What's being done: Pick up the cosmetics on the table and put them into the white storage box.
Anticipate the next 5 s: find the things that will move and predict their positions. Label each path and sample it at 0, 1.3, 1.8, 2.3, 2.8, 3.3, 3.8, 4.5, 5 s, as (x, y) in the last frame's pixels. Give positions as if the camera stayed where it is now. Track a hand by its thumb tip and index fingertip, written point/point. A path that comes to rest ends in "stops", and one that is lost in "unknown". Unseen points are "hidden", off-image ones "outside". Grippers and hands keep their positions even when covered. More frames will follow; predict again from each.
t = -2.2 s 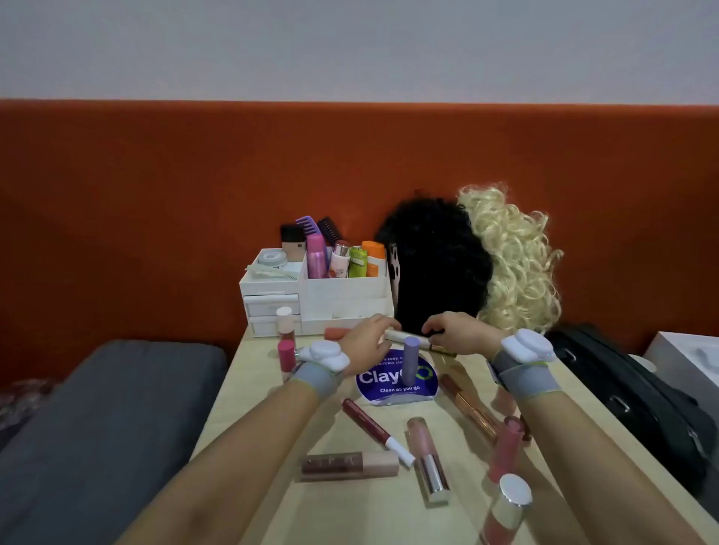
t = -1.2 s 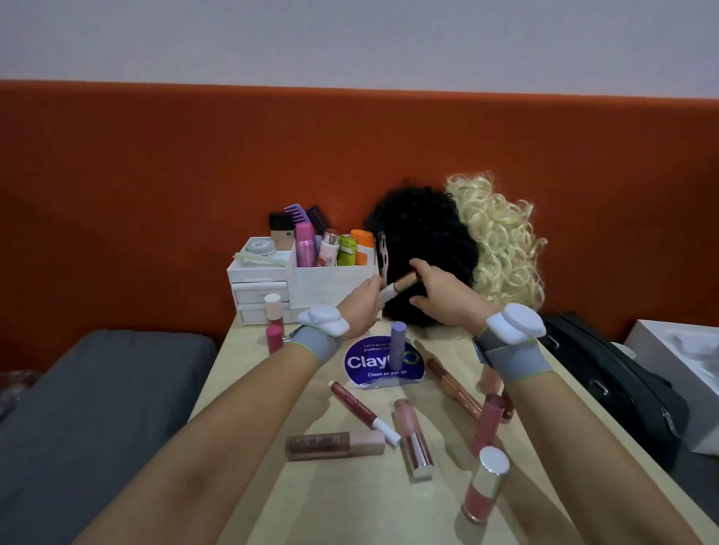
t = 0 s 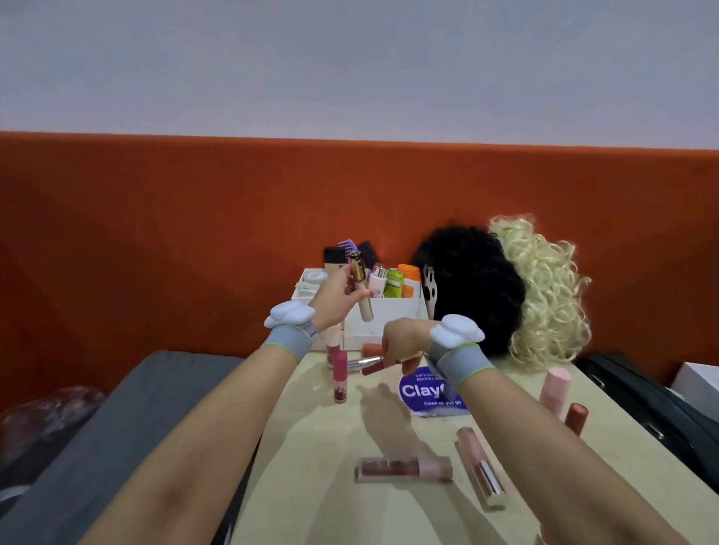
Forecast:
beige tube with gold cap: (361, 287) (352, 286) (350, 299) stops
dark red lip gloss with white cap: (380, 365) (368, 296) (362, 297) stops
left hand: (365, 292)/(364, 276) (361, 278)/(353, 272) (353, 286)/(351, 272) (353, 287)/(356, 271) (348, 285)/(356, 270) (347, 285)/(354, 269) (357, 274)/(347, 252) (391, 302)/(385, 284) (406, 375)/(398, 358)
right hand: (388, 361)/(394, 361) (368, 285)/(366, 279) (364, 289)/(359, 278) (364, 289)/(359, 276) (366, 293)/(362, 283) (361, 295)/(359, 290) (381, 282)/(372, 278) (398, 290)/(394, 293) (431, 342)/(428, 332)

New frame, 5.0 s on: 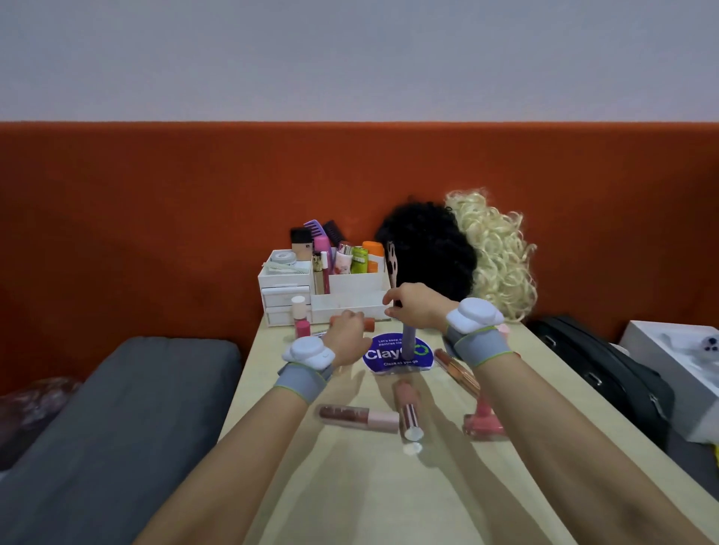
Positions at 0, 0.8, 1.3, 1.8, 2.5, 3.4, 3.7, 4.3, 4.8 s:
rose gold lipstick tube: (457, 372) (457, 372) (457, 372) (457, 372) (461, 380) (355, 337) (346, 348) (343, 344) (346, 349)
brown lip gloss with pale pink cap: (357, 418) (357, 418) (357, 418) (357, 418) (357, 418) (357, 418) (357, 418) (361, 377) (368, 356)
left hand: (365, 339)/(359, 324) (364, 349)/(342, 325) (375, 352)/(362, 333) (400, 317)/(409, 302) (448, 372)/(455, 359) (356, 342)/(355, 324) (345, 359)/(351, 345) (342, 359)/(346, 343) (348, 361)/(352, 342)
right hand: (385, 307)/(384, 299) (405, 326)/(391, 312) (424, 316)/(413, 303) (460, 322)/(456, 315) (479, 333)/(474, 328) (436, 294)/(428, 290) (367, 378)/(361, 371) (367, 367)/(362, 353) (369, 333)/(369, 327)

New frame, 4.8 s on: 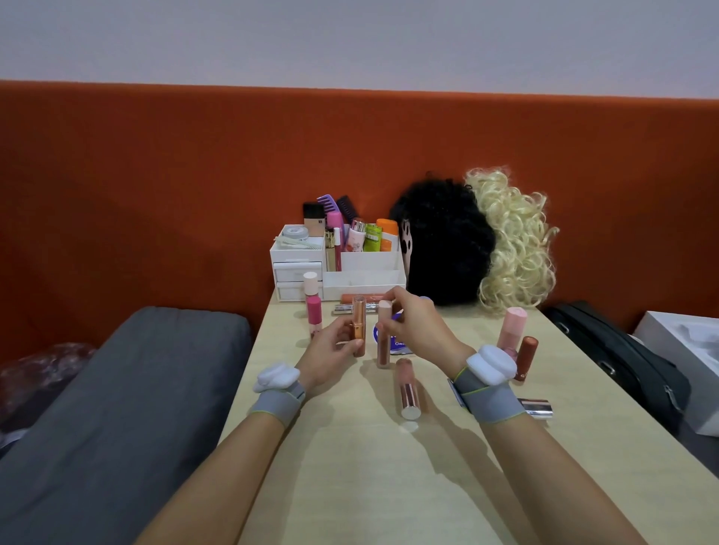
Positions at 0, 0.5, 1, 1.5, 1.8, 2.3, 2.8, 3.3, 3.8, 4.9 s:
rose gold lipstick tube: (358, 327) (358, 328) (361, 327) (364, 324) (388, 288) (401, 253) (377, 250) (367, 241) (363, 248) (356, 253)
brown lip gloss with pale pink cap: (383, 334) (369, 338) (345, 332) (331, 322) (349, 315) (352, 282) (336, 223) (329, 213) (342, 234) (341, 245)
left hand: (359, 339)/(364, 320) (348, 322)/(341, 310) (352, 334)/(355, 328) (339, 325)/(334, 322) (355, 319)/(345, 315) (358, 289)/(348, 289) (341, 231)/(336, 222) (337, 221)/(333, 207) (352, 235)/(348, 230) (347, 241)/(350, 232)
right hand: (383, 311)/(382, 305) (367, 310)/(373, 309) (377, 297)/(371, 293) (357, 342)/(358, 324) (377, 306)/(378, 300) (385, 266)/(392, 258) (361, 255)/(368, 250) (355, 244)/(363, 238) (355, 255)/(361, 241) (354, 263)/(355, 248)

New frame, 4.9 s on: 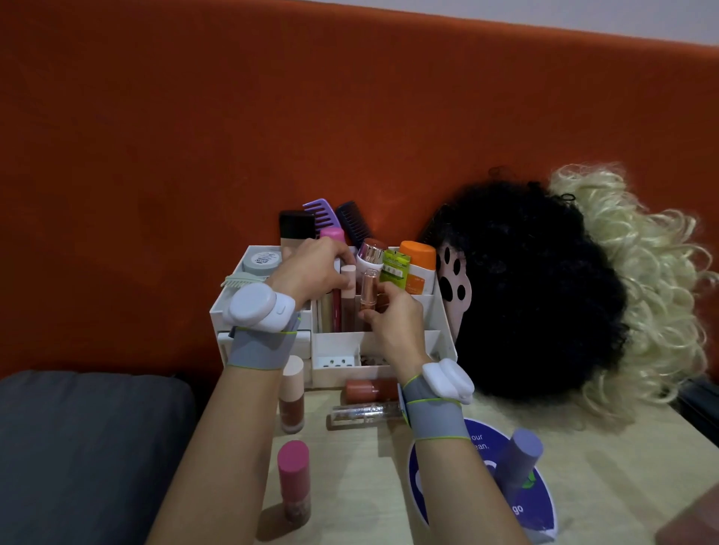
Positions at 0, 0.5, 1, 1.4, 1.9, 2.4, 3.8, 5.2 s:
left hand: (354, 280)/(358, 264) (353, 282)/(355, 265) (352, 284)/(356, 265) (353, 285)/(357, 267) (352, 285)/(356, 267) (356, 269)/(354, 255) (215, 522)/(240, 507) outside/(368, 539)
right hand: (363, 313)/(365, 288) (360, 314)/(363, 292) (361, 316)/(364, 298) (361, 316)/(368, 305) (361, 318)/(368, 306) (365, 322)/(372, 306) outside/(364, 532) (460, 539)/(428, 511)

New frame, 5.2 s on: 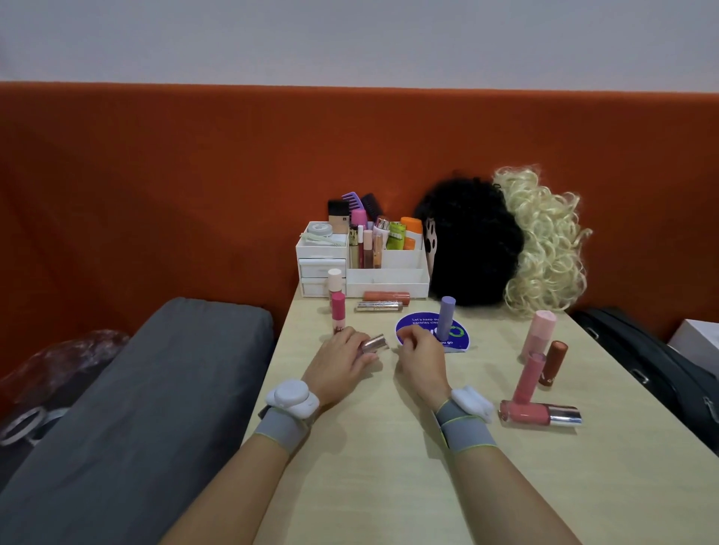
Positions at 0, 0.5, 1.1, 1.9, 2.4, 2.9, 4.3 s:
pale pink gloss with silver cap: (370, 347) (381, 320) (392, 320) (459, 307) stops
silver and clear tube: (379, 306) (379, 306) (379, 306) (382, 305) (391, 314) (383, 319) (384, 225)
terracotta lipstick tube: (386, 298) (386, 298) (386, 298) (386, 298) (386, 298) (378, 297) (423, 225)
left hand: (375, 348)/(370, 337) (392, 326)/(386, 318) (382, 342)/(396, 336) (389, 317)/(384, 293) (385, 316)/(386, 311) (378, 320)/(384, 317) (376, 226)/(379, 218)
right hand: (412, 339)/(400, 334) (416, 338)/(404, 332) (383, 309)/(385, 291) (464, 290)/(454, 283) (399, 264)/(390, 267) (382, 302)/(385, 295) (427, 221)/(423, 210)

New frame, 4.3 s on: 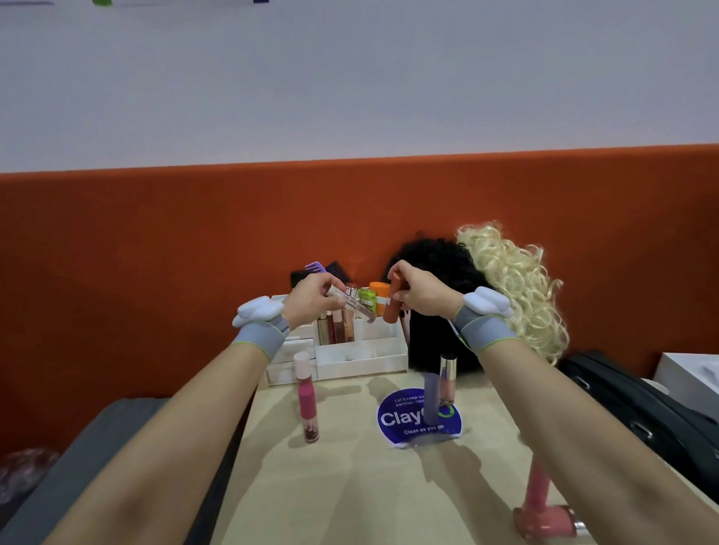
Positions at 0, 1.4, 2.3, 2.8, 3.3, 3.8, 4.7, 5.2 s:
silver and clear tube: (352, 302) (357, 321) stops
terracotta lipstick tube: (394, 298) (370, 321) stops
left hand: (344, 303)/(346, 294) (357, 312)/(362, 305) (354, 313)/(365, 300) (352, 295)/(360, 285) (364, 312)/(370, 304) (437, 403)/(415, 364) (404, 444)/(401, 423) (513, 446)/(516, 420)
right hand: (398, 293)/(392, 280) (373, 317)/(372, 313) (374, 318)/(374, 305) (381, 318)/(382, 310) (411, 310)/(409, 314) (443, 355)/(444, 347) (440, 442)/(438, 422) unknown

